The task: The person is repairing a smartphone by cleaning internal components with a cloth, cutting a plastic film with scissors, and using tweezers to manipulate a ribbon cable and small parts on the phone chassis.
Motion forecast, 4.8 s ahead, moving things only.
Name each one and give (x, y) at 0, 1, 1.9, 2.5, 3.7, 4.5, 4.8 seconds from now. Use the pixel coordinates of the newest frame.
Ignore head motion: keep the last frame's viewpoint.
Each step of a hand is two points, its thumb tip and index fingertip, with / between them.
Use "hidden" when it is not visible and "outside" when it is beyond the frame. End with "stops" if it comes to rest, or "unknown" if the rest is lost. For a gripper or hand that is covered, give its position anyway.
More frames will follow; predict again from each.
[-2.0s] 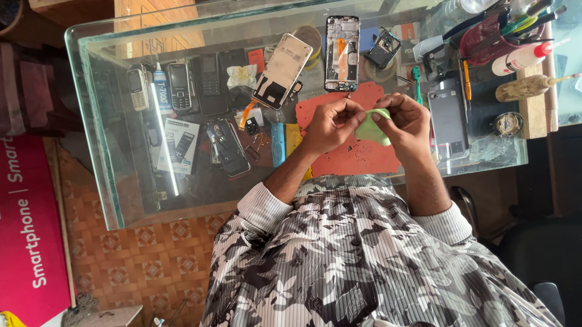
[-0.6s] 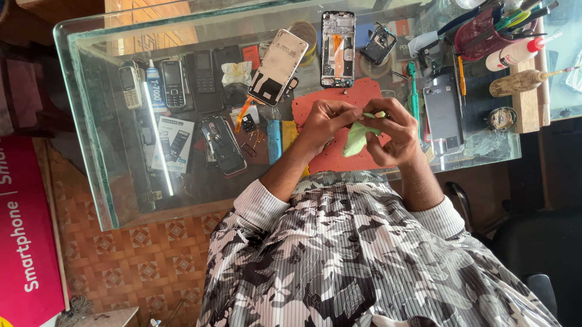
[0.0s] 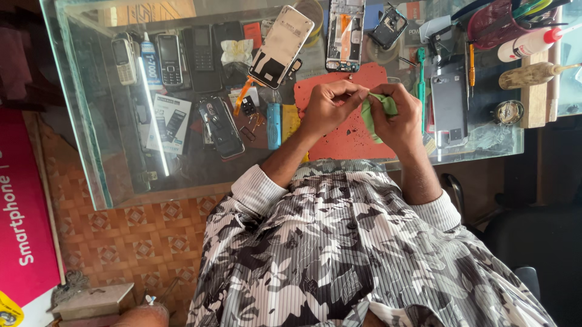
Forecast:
green cleaning cloth: (376, 113) (381, 100) (377, 115) (400, 122) (475, 150) (507, 266) (463, 243)
tiny black camera module: (368, 92) (346, 101) stops
tiny black camera module: hidden hidden (353, 93) (361, 105) hidden hidden hidden
left hand: (364, 94)/(367, 91) (326, 100)/(326, 92) (346, 97)/(351, 85) (357, 114)/(362, 98) (362, 143)/(354, 139) (375, 133)/(369, 126) (415, 205)/(410, 207)
right hand: (372, 96)/(377, 93) (368, 96)/(369, 93) (362, 107)/(368, 101) (380, 112)/(384, 106) (489, 133)/(491, 135) (514, 256)/(513, 250) (461, 231)/(458, 233)

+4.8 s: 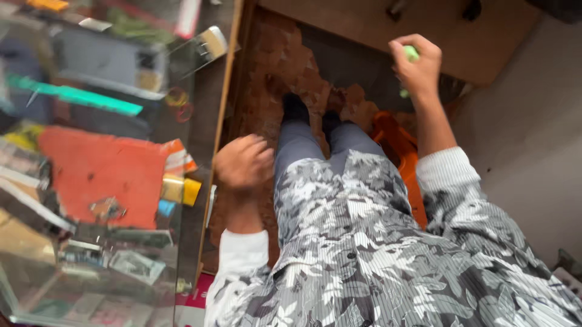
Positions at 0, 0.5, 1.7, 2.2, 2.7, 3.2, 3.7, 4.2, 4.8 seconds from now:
green cleaning cloth: (410, 56) (372, 74) (368, 132) (412, 125) (339, 214) outside outside outside outside
left hand: (262, 152)/(263, 155) (332, 74)/(330, 70) (332, 71)/(327, 76) (372, 138)/(370, 133) (306, 214)/(284, 209) (199, 313)/(173, 326) outside outside outside
right hand: (395, 45)/(395, 48) (366, 67)/(365, 64) (364, 125)/(361, 117) (397, 126)/(395, 113) (315, 215)/(297, 209) outside outside outside outside

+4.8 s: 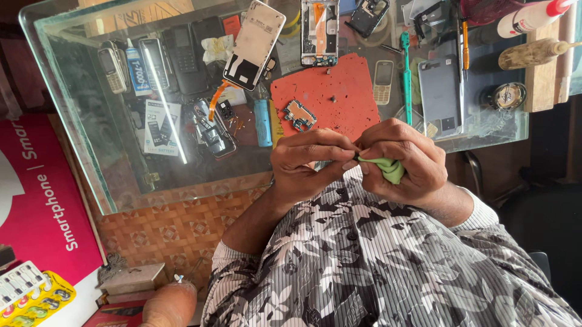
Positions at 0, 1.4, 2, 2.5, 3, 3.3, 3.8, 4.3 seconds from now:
green cleaning cloth: (388, 168) (394, 167) stops
left hand: (352, 164)/(349, 155) (354, 159)/(353, 149) stops

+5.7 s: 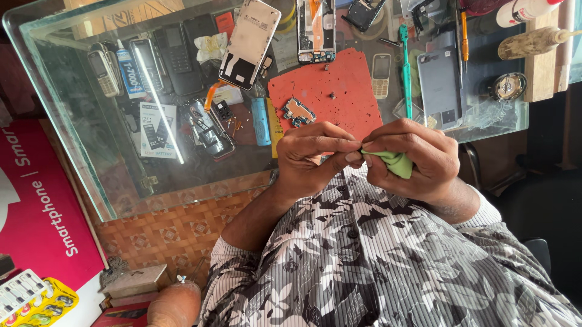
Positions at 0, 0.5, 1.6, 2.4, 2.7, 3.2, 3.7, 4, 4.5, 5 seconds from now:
green cleaning cloth: (395, 163) (396, 161) (395, 165) (439, 135) (431, 133) (424, 132) (438, 188) stops
tiny black camera module: (361, 150) (363, 151) (363, 152) (358, 185) (364, 180) (376, 171) (386, 162) stops
left hand: (355, 156)/(357, 146) (356, 156)/(358, 146) (356, 157)/(357, 149) (349, 188)/(352, 173) (365, 229)/(371, 217) (376, 302)/(394, 316) (373, 169)/(375, 158) stops
right hand: (366, 152)/(371, 141) (366, 152)/(372, 140) (370, 152)/(374, 141) (420, 101)/(428, 105) (412, 105)/(419, 110) (407, 107)/(411, 103) (391, 164)/(400, 154) (388, 159)/(396, 152) stops

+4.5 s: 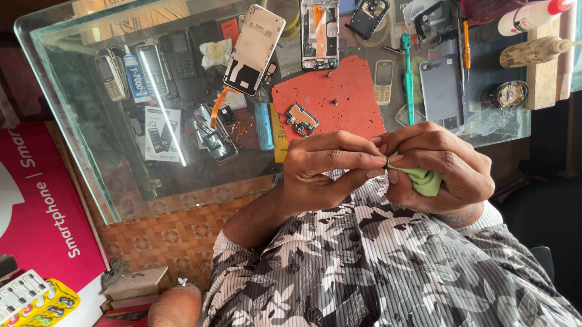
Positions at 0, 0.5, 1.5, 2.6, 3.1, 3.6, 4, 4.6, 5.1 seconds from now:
green cleaning cloth: (422, 180) (424, 181) (377, 98) (398, 99) (398, 99) (398, 99) (398, 99) (377, 96) (405, 103)
phone chassis with orange ribbon cable: (319, 32) (319, 32) (319, 32) (319, 32) (319, 32) (319, 32) (315, 30) (315, 113) (351, 124)
small phone circuit board: (302, 120) (302, 120) (302, 120) (303, 119) (349, 105) (373, 105) (349, 131) (348, 139) (348, 139)
tiny black camera module: (387, 164) (386, 164) hidden (317, 107) stops
left hand: (376, 173)/(379, 161) (377, 172)/(379, 161) (351, 256)/(356, 252) (309, 129)/(288, 109) (324, 84)/(310, 65) (301, 29)/(293, 35) (303, 39)/(293, 22) (304, 112)/(308, 98) (336, 127)/(335, 113)
right hand: (389, 160)/(396, 152) (387, 160)/(396, 152) (394, 84)/(398, 79) (356, 109)/(354, 101) (354, 103)/(355, 92) (384, 101)/(387, 94) (356, 125)/(354, 111) (376, 88)/(381, 83) (419, 96)/(434, 92)

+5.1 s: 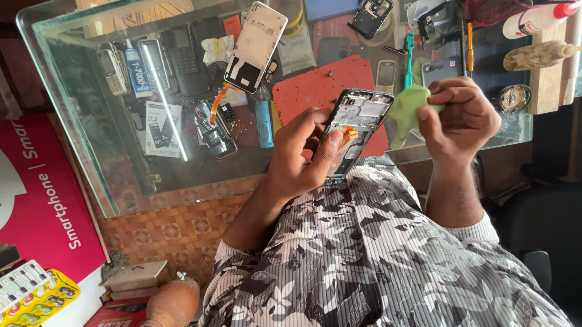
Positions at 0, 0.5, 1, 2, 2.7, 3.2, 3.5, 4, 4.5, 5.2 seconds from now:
green cleaning cloth: (408, 111) (391, 80) (367, 75) stops
phone chassis with orange ribbon cable: (353, 134) (351, 124) (349, 129) (312, 132) stops
stack of red packets with a black phone panel: hidden hidden hidden hidden hidden hidden hidden (459, 121) (446, 145) (443, 144)
left hand: (339, 133)/(338, 119) (337, 122)/(336, 107) (340, 121)/(344, 107) (396, 148)/(391, 147) (396, 142)/(392, 123) (415, 126)/(409, 111) (414, 124)/(408, 110) (411, 120)/(407, 109) (405, 112)/(401, 105) (393, 123)/(388, 105)
right hand: (423, 103)/(439, 99) (402, 111)/(405, 96) (445, 169)/(456, 172) (436, 110)/(441, 112) (443, 94)/(441, 95) (444, 103)/(439, 101) (468, 99)/(456, 97) (460, 119)/(476, 111) (452, 150)/(461, 139) (450, 155)/(457, 141)

